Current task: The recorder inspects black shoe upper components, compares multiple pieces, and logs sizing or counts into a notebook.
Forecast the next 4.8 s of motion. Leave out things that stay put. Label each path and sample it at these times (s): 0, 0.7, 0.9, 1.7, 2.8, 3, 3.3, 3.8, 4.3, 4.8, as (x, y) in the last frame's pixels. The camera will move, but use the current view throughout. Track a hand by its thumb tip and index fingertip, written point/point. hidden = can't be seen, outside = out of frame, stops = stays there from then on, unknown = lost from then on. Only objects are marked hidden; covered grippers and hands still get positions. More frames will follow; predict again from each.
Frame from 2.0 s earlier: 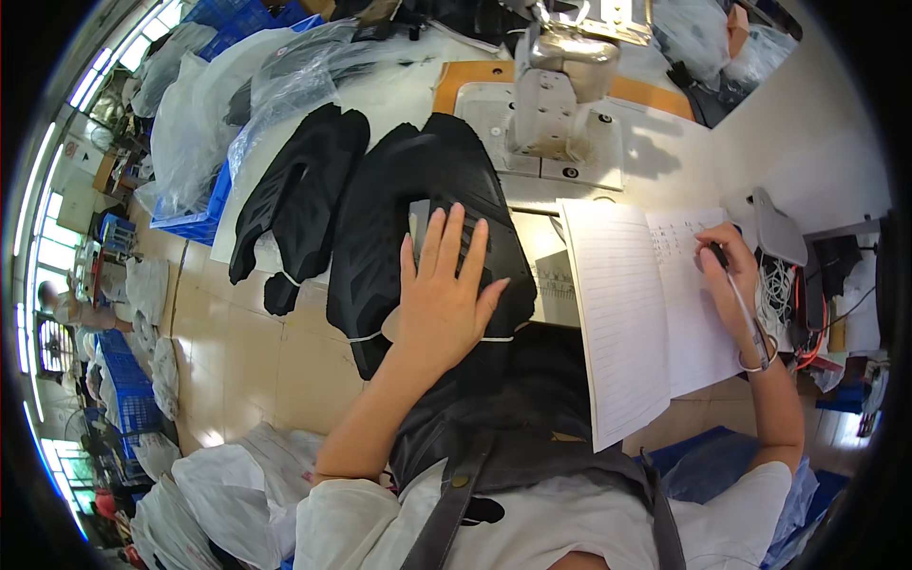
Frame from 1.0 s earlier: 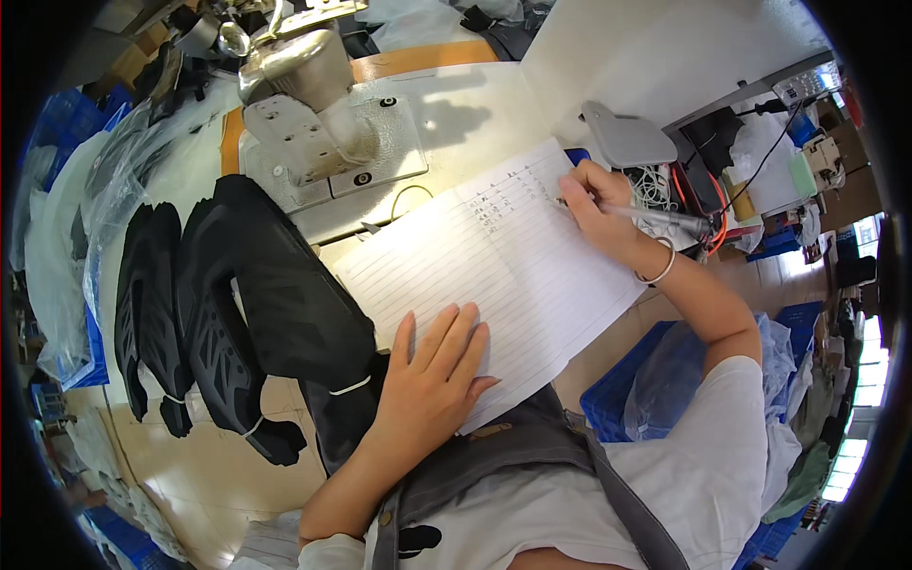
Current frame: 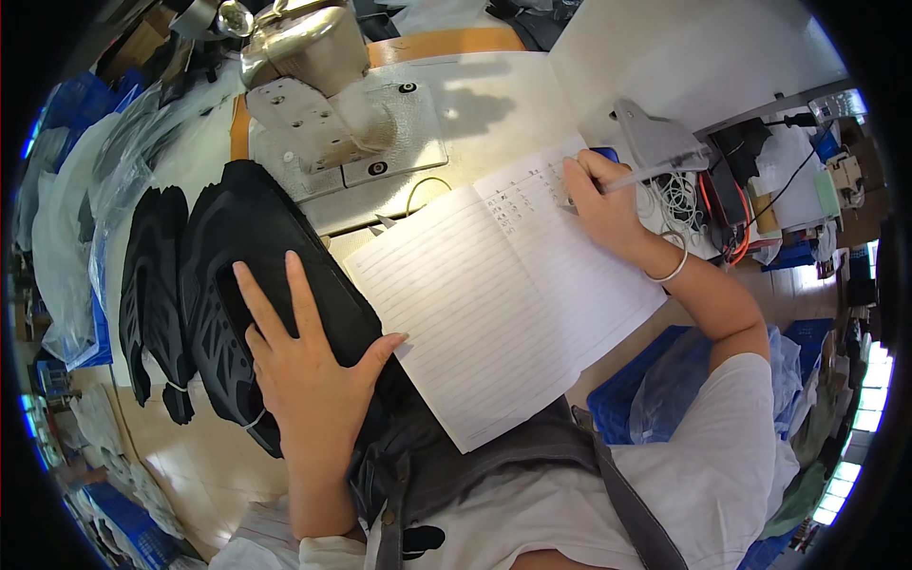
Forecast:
bundle of black shoe uppers: (264, 292) (269, 293) (256, 294) (232, 309) (238, 313) (244, 312) (250, 310) (252, 307) (254, 302) (273, 286)
clear pen with black grip: (638, 177) (653, 174) (656, 188) (622, 237) (234, 339) (249, 336) (255, 334) (258, 328) (275, 325) (645, 183)
left hand: (384, 331)/(287, 258) (373, 368)/(319, 289) (341, 376)/(276, 298) (247, 417)/(240, 375) (254, 434)/(246, 377) (241, 420)/(253, 373) (236, 421)/(258, 368) (229, 422)/(254, 368) (227, 415)/(244, 364) (358, 383)/(308, 323)
right hand: (560, 166)/(588, 192) (569, 162)/(591, 188) (575, 158)/(593, 184) (536, 167)/(512, 150) (236, 273)/(184, 267) (248, 269)/(202, 263) (247, 270)/(200, 263) (249, 262)/(229, 250) (272, 257)/(255, 254) (563, 139)/(538, 133)

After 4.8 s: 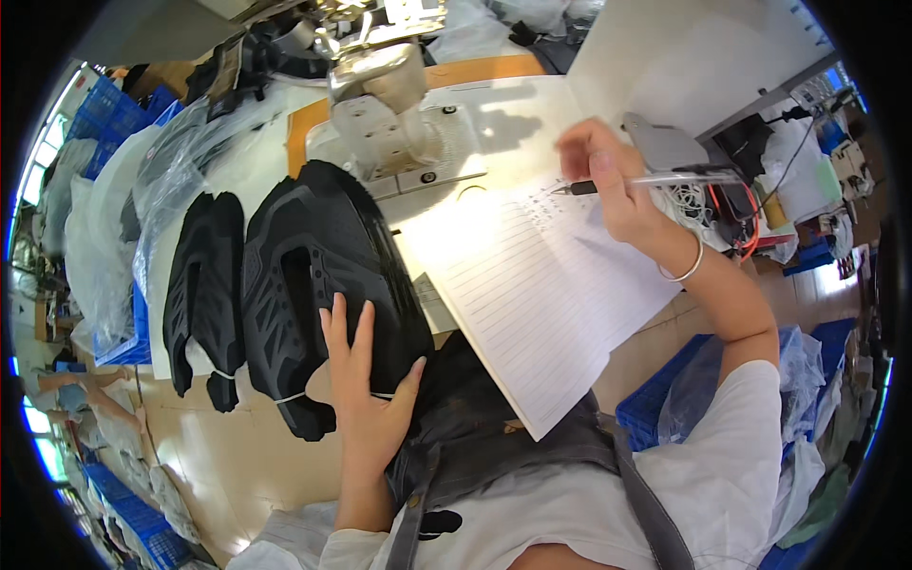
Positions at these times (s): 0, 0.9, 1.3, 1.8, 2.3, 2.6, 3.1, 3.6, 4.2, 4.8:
bundle of black shoe uppers: (328, 285) (328, 290) (328, 290) (328, 290) (328, 290) (328, 290) (328, 290) (321, 292) (327, 294) (359, 298)
clear pen with black grip: (648, 181) (631, 203) (666, 186) (633, 200) (625, 200) (629, 202) (655, 253) (655, 227) stops
left hand: (409, 367)/(368, 310) (420, 369)/(391, 312) (415, 371)/(387, 312) unknown
right hand: (581, 150)/(561, 147) (558, 192)/(586, 212) (595, 162)/(612, 196) (563, 190)/(590, 211) (558, 194)/(588, 212) (562, 192)/(588, 211) (631, 230)/(620, 215) (639, 195)/(617, 173) (593, 390)/(603, 349) (603, 361)/(624, 319)

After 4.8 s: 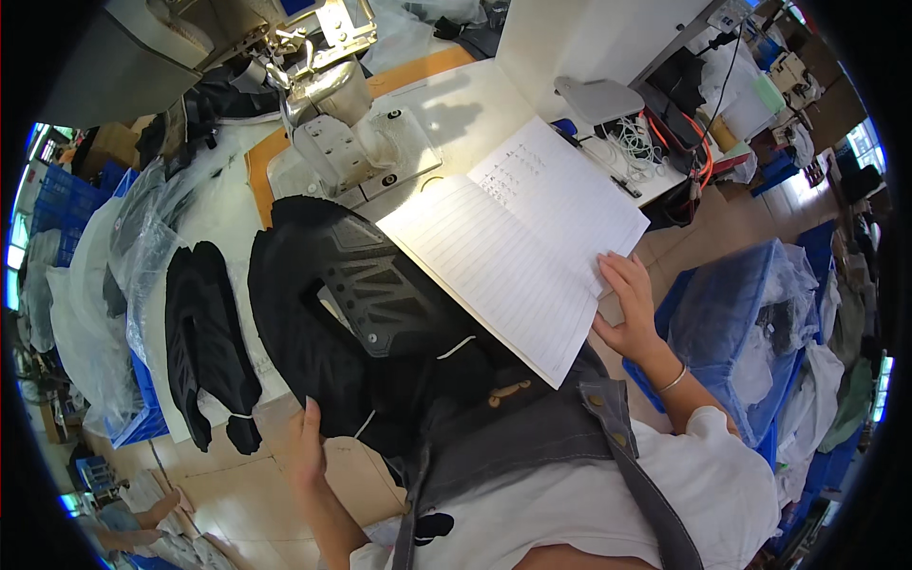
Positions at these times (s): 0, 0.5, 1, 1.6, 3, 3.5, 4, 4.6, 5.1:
bundle of black shoe uppers: (349, 313) (346, 316) (330, 335) (339, 332) (329, 342) (330, 336) (330, 336) (313, 348) (317, 344)
left hand: (319, 402)/(325, 416) (294, 406)/(308, 380) (290, 398)/(309, 374) (296, 401)/(312, 379) (286, 403)/(300, 385) (288, 404)/(303, 386) (288, 407)/(303, 388) stops
right hand: (594, 310)/(601, 265) (595, 308)/(601, 268) (576, 337)/(577, 302) (583, 300)/(585, 294) (622, 267)/(618, 265) (629, 261)/(624, 261) (628, 262)/(624, 259) (625, 265)/(623, 263) (610, 286)/(615, 277)

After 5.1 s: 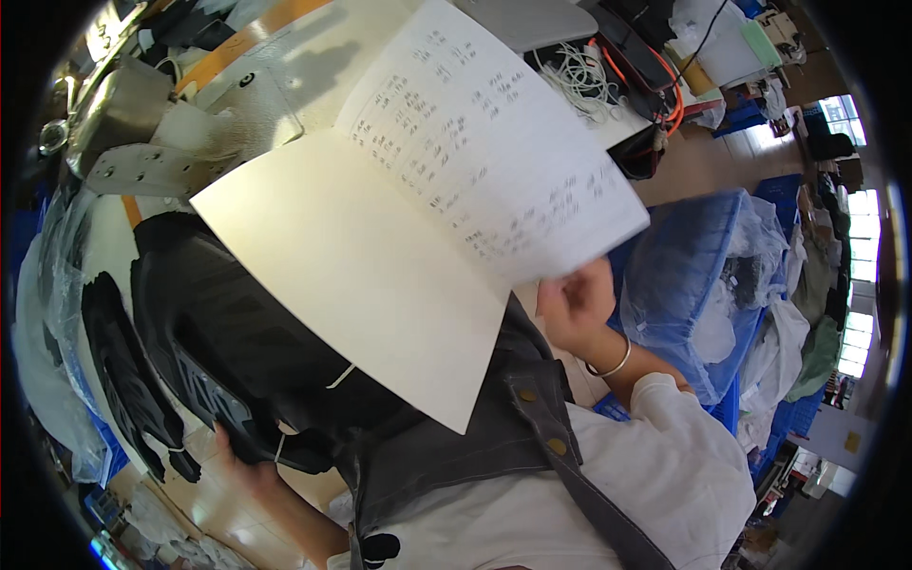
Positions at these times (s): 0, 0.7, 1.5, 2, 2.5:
bundle of black shoe uppers: (235, 342) (239, 333) (241, 330) (261, 314) (277, 297)
lined notebook: (425, 211) (412, 217) (410, 219) (423, 205) (441, 187)
left hand: (211, 425)/(222, 403) (222, 426)/(227, 399) (221, 423)/(228, 396) (213, 410)/(233, 381) (243, 418)/(275, 417)
right hand: (547, 269)/(554, 255) (503, 315)/(472, 305) (509, 310)/(478, 301) (548, 229)/(519, 210) (482, 136)/(461, 120)

